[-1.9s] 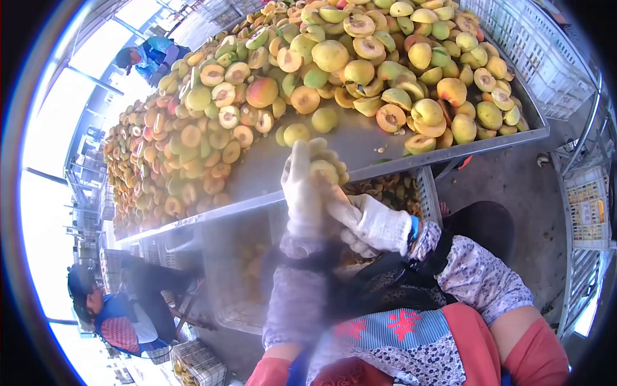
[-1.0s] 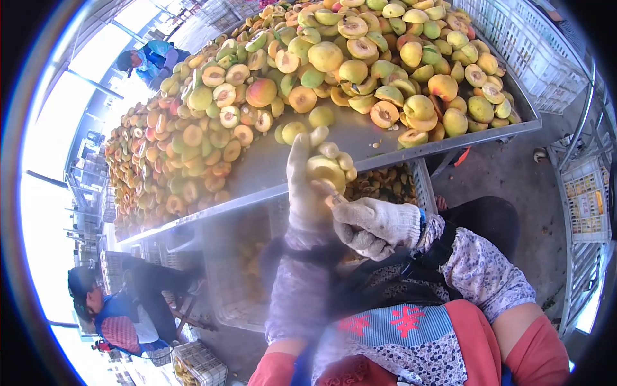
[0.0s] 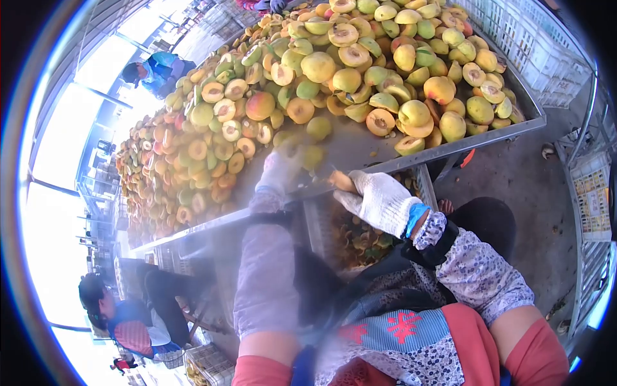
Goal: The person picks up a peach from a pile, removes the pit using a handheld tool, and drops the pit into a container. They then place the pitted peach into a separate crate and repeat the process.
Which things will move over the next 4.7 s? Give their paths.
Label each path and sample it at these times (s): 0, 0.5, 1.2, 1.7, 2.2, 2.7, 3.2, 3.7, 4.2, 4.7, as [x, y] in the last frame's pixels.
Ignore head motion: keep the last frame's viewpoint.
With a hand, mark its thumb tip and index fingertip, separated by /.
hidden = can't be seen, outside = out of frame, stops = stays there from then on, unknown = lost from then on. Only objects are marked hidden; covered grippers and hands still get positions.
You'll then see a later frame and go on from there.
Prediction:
wooden-handled pitting tool: [338, 180] [344, 167] [332, 195] [331, 199] [336, 205] [330, 212] [339, 217] [337, 186] [335, 187] [331, 198]
yellow-green peach half: [308, 154] [300, 153] [316, 183] [314, 181] [325, 188] [307, 187] hidden hidden hidden hidden
small green peach half: [283, 141] [283, 141] [283, 141] [283, 141] [283, 141] [283, 141] [283, 141] [287, 137] [320, 176] [318, 183]
left hand: [305, 149]/[300, 143] [296, 135]/[306, 137] [297, 157]/[324, 166] [307, 162]/[315, 153] [321, 157]/[339, 171] [287, 159]/[304, 158] [243, 184]/[236, 174] [304, 147]/[294, 139] [315, 159]/[328, 158] [282, 165]/[319, 166]
right hand: [341, 195]/[353, 193] [346, 182]/[357, 178] [331, 210]/[331, 206] [324, 214]/[325, 217] [326, 217]/[349, 236] [326, 227]/[337, 235] [345, 229]/[356, 217] [342, 199]/[348, 192] [333, 201]/[337, 198] [325, 214]/[324, 216]

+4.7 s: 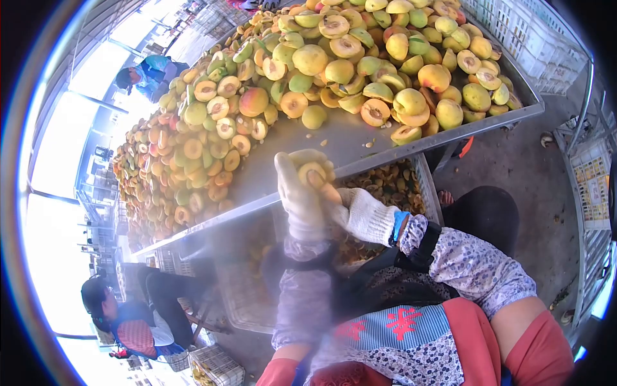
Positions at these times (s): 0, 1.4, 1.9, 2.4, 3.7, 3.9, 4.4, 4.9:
wooden-handled pitting tool: [327, 191] [336, 195] [332, 189] [334, 187] [336, 205] [331, 215] [343, 209] [347, 165]
small green peach half: [312, 176] [321, 182] [317, 175] [316, 181] [327, 189] [294, 185] hidden hidden
left hand: [275, 158]/[313, 158] [306, 155]/[331, 164] [283, 156]/[313, 152] [283, 157]/[317, 159] [323, 150]/[334, 178] [261, 154]/[282, 159] [290, 136]/[279, 128] [296, 110]/[310, 110]
right hand: [322, 208]/[321, 210] [340, 211]/[346, 205] [325, 201]/[328, 207] [335, 199]/[348, 197] [333, 213]/[353, 238] [332, 231]/[346, 249] [348, 220]/[363, 212] [350, 179]/[358, 177]

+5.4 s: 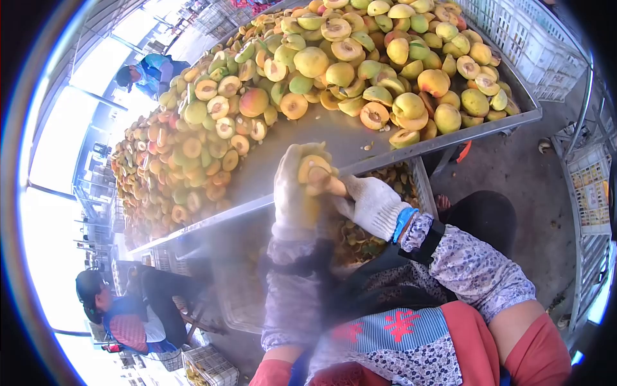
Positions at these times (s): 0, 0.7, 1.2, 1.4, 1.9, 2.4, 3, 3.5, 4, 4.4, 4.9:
wooden-handled pitting tool: [333, 184] [329, 191] [326, 194] [331, 193] [331, 197] [333, 197] [334, 191] [335, 198] [335, 201] [333, 204] [333, 210]
yellow-green peach half: [313, 171] [311, 179] [311, 175] [313, 179] [315, 182] [319, 179] [322, 174] [320, 184] [327, 180] [325, 187] [321, 188]
left hand: [297, 150]/[316, 151] [293, 153]/[311, 152] [297, 150]/[307, 146] [308, 155]/[315, 151] [301, 157]/[312, 151] [297, 150]/[321, 150] [296, 144]/[319, 145] [304, 158]/[321, 154] [313, 148]/[331, 150] [313, 150]/[335, 159] [304, 158]/[332, 162]
right hand: [333, 196]/[345, 193] [331, 201]/[334, 197] [317, 209]/[321, 225] [324, 206]/[333, 212] [324, 210]/[324, 210] [324, 207]/[327, 219] [327, 204]/[329, 231] [327, 210]/[330, 216] [326, 211]/[335, 233] [329, 217]/[345, 240] [325, 224]/[329, 234]

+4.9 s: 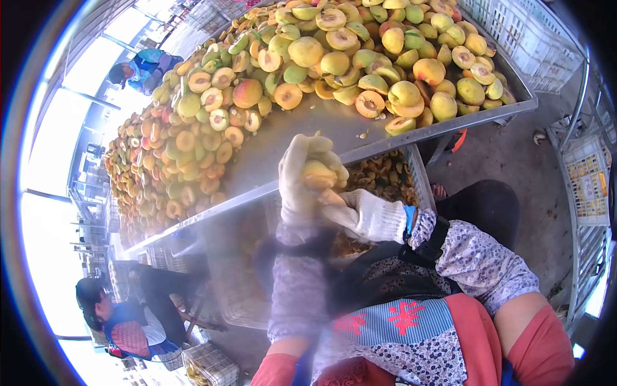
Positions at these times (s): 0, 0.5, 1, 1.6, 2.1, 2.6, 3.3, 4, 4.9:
wooden-handled pitting tool: [330, 198] [346, 204] [351, 196] [351, 204] [337, 151] [327, 152] [318, 174] [324, 192] [323, 185]
yellow-green peach half: [318, 175] [231, 220] hidden hidden hidden hidden hidden hidden hidden
orange-yellow peach half: hidden hidden hidden hidden [308, 128] [292, 150] [299, 166] [311, 171] [305, 172]
left hand: [301, 145]/[328, 148] [207, 200]/[221, 192] [360, 100]/[346, 82] [350, 102]/[331, 90] [298, 126]/[309, 118] [262, 157]/[278, 122] [265, 150]/[295, 138] [294, 146]/[313, 151] [280, 145]/[309, 149]
right hand: [323, 212]/[326, 223] [346, 217]/[363, 211] [358, 207]/[370, 200] [362, 213]/[369, 207] [338, 169]/[345, 164] [325, 167]/[329, 159] [318, 186]/[331, 186] [318, 208]/[319, 213] [321, 201]/[325, 198]

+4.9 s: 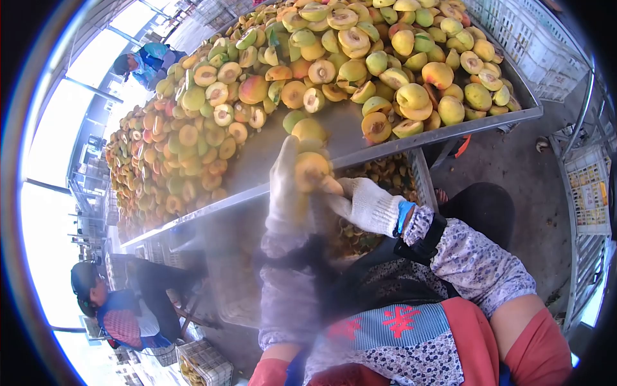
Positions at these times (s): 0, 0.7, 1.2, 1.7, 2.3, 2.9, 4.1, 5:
wooden-handled pitting tool: [329, 184] [329, 188] [334, 185] [335, 194] [338, 208] [354, 211] [382, 118] [325, 163]
orange-yellow peach half: [311, 171] [316, 170] [321, 169] [331, 170] [330, 186] [245, 203] hidden hidden
large yellow peach half with red blush: [309, 131] [309, 131] [309, 131] [309, 131] [309, 131] [309, 131] [343, 119] [304, 151]
left hand: [288, 142]/[316, 147] [287, 151]/[314, 147] [324, 153]/[324, 142] [316, 142]/[335, 155] [308, 152]/[335, 168] [214, 192]/[226, 178] [358, 122]/[341, 113] [280, 141]/[291, 122]
right hand: [327, 201]/[329, 198] [322, 205]/[322, 218] [328, 204]/[330, 206] [333, 206]/[339, 237] [333, 226]/[337, 226] [361, 226]/[372, 215] [372, 135]/[379, 136] [331, 179]/[335, 164]

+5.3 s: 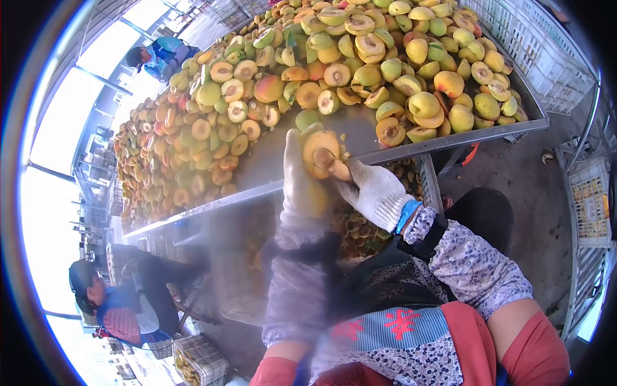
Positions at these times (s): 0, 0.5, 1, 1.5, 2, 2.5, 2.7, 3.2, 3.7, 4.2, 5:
wooden-handled pitting tool: [336, 168] [345, 182] [347, 183] [340, 190] [345, 194] [342, 198] [337, 202] [340, 203] [356, 196] [364, 193] [358, 154]
large yellow peach half with red blush: [321, 153] [332, 173] [335, 160] [330, 166] [338, 171] [338, 178] [334, 181] [331, 175] hidden hidden hidden
green peach half: [308, 120] [308, 120] [308, 120] [308, 120] [308, 120] [308, 120] [308, 120] [308, 120] [308, 120] [308, 120] [317, 139]
left hand: [288, 135]/[318, 127] [335, 155]/[328, 139] [318, 144]/[326, 136] [307, 143]/[325, 147] [326, 143]/[342, 157] [323, 148]/[339, 158] [310, 155]/[336, 164] [298, 150]/[325, 148] [214, 196]/[217, 193] [331, 166]/[335, 155] [299, 116]/[326, 120]
right hand: [338, 180]/[346, 175] [353, 196]/[363, 190] [340, 199]/[338, 200] [333, 207]/[339, 218] [338, 213]/[343, 235] [341, 213]/[351, 233] [340, 216]/[348, 242] [334, 221]/[336, 217] [360, 211]/[371, 206] [367, 212]/[370, 202] [359, 165]/[353, 163]

